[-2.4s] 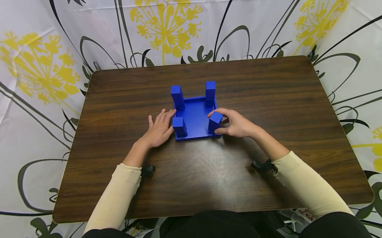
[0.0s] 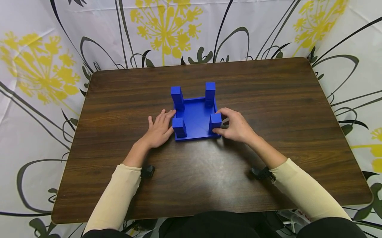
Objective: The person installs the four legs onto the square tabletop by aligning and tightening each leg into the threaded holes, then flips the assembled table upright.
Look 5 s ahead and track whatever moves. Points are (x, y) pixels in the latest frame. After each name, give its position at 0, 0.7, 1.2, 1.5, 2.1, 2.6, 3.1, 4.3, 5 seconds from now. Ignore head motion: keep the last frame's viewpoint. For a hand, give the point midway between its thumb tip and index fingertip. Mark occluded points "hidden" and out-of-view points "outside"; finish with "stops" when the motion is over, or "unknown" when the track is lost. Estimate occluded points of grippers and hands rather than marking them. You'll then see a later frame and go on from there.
right hand: (206, 125) (207, 125) (207, 124) (207, 125) (214, 117) (209, 115) (207, 116) (209, 112) (212, 109)

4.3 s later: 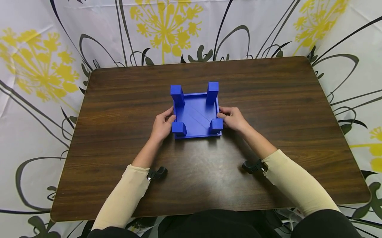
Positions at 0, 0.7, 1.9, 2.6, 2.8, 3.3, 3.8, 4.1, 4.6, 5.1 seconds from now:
blue square tabletop with attached legs: (196, 116) (197, 116) (197, 117) (198, 114) (199, 113) (199, 109) stops
blue square table leg: (216, 126) (217, 117) (218, 97) (215, 84) (215, 81) (216, 74) (213, 75) hidden hidden hidden
left hand: (168, 111) (168, 112) (166, 115) (170, 121) (171, 119) (169, 114) (168, 110) stops
right hand: (209, 111) (212, 108) (213, 115) (213, 114) (214, 112) (216, 106) (217, 100) (215, 99) stops

